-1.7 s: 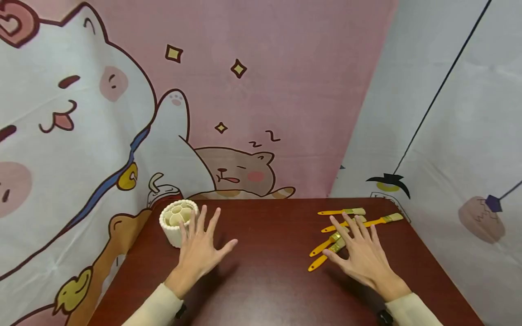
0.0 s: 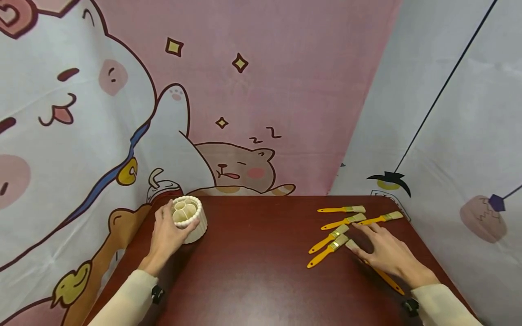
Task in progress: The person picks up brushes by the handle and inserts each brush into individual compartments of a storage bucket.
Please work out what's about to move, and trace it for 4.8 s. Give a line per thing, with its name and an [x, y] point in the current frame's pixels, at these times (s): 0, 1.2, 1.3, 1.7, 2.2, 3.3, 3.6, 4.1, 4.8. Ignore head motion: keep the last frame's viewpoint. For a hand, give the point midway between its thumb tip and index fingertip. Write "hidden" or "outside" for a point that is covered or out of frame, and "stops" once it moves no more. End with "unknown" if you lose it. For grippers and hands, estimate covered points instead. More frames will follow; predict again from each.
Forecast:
cream ribbed storage bucket with compartments: [188, 218] [210, 221] [211, 221] [221, 222] [230, 224] [243, 228] [246, 230] [251, 233] [263, 237]
yellow-handled paintbrush: [376, 269] [375, 268] [376, 269] [375, 267] [374, 267] [373, 260] [370, 254] [360, 244] [343, 237]
left hand: [189, 210] [211, 214] [214, 214] [223, 215] [233, 217] [247, 223] [250, 225] [255, 226] [267, 231]
right hand: [357, 238] [365, 252] [365, 253] [365, 253] [365, 253] [367, 251] [363, 249] [355, 243] [343, 234]

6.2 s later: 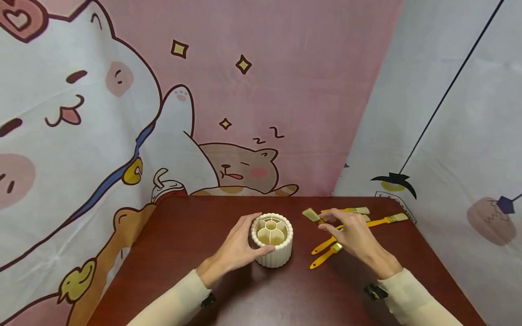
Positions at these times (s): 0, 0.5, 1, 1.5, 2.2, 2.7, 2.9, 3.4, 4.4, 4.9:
yellow-handled paintbrush: [325, 225] [316, 224] [305, 223] [293, 221] [283, 222] [277, 224] [275, 224] [273, 225] [273, 234] [273, 235]
right hand: [326, 223] [317, 222] [308, 222] [298, 222] [288, 222] [282, 223] [280, 224] [279, 225] [278, 233] [279, 236]

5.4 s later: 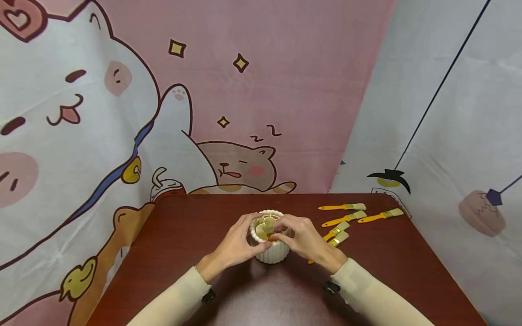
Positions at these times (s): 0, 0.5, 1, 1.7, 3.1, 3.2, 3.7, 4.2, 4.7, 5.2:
yellow-handled paintbrush: [271, 234] [270, 236] [274, 239] [263, 226] stops
yellow-handled paintbrush: [329, 245] [329, 245] [329, 245] [329, 245] [328, 247] [329, 247] [326, 245] [327, 244] [332, 247] [342, 251]
right hand: [278, 236] [278, 239] [281, 238] [307, 231] [333, 242] [333, 243] [333, 246] [335, 246] [336, 246] [343, 247]

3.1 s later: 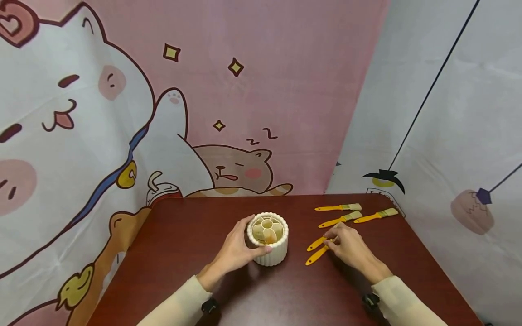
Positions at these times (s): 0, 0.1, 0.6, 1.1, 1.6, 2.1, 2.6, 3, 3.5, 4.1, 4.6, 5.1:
yellow-handled paintbrush: [325, 248] [326, 248] [323, 247] [324, 246] [329, 249] [339, 253] [340, 252] [339, 251] [343, 253] [344, 253] [346, 253] [348, 250]
right hand: [330, 243] [330, 244] [330, 247] [331, 246] [333, 246] [340, 247] [344, 241] [344, 246] [343, 244] [346, 245] [347, 244] [345, 236]

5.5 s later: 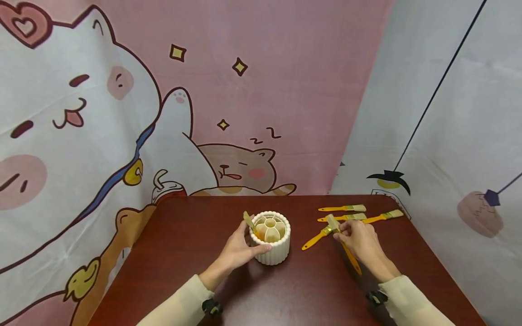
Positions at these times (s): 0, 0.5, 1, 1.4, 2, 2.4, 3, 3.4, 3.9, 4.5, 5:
yellow-handled paintbrush: [344, 244] [337, 237] [330, 233] [322, 228] [314, 224] [306, 221] [295, 217] [289, 216] [281, 216] [274, 218] [271, 221]
right hand: [344, 235] [337, 231] [331, 226] [325, 222] [318, 219] [311, 218] [300, 216] [294, 215] [285, 215] [278, 216] [275, 218]

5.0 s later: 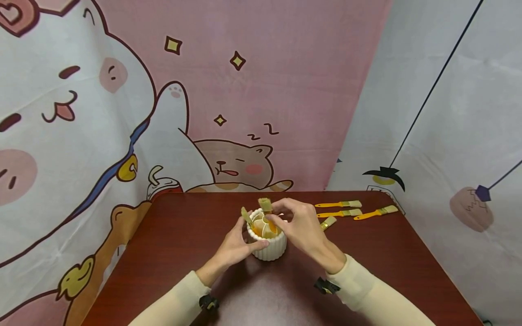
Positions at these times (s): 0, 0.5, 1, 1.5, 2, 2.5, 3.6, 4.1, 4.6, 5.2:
yellow-handled paintbrush: [269, 217] [268, 221] [268, 226] [268, 229] [265, 233] [264, 233] [258, 231] stops
right hand: [274, 215] [273, 219] [273, 226] [273, 232] [271, 236] [274, 236] [309, 224] [319, 223] [323, 227] [326, 228]

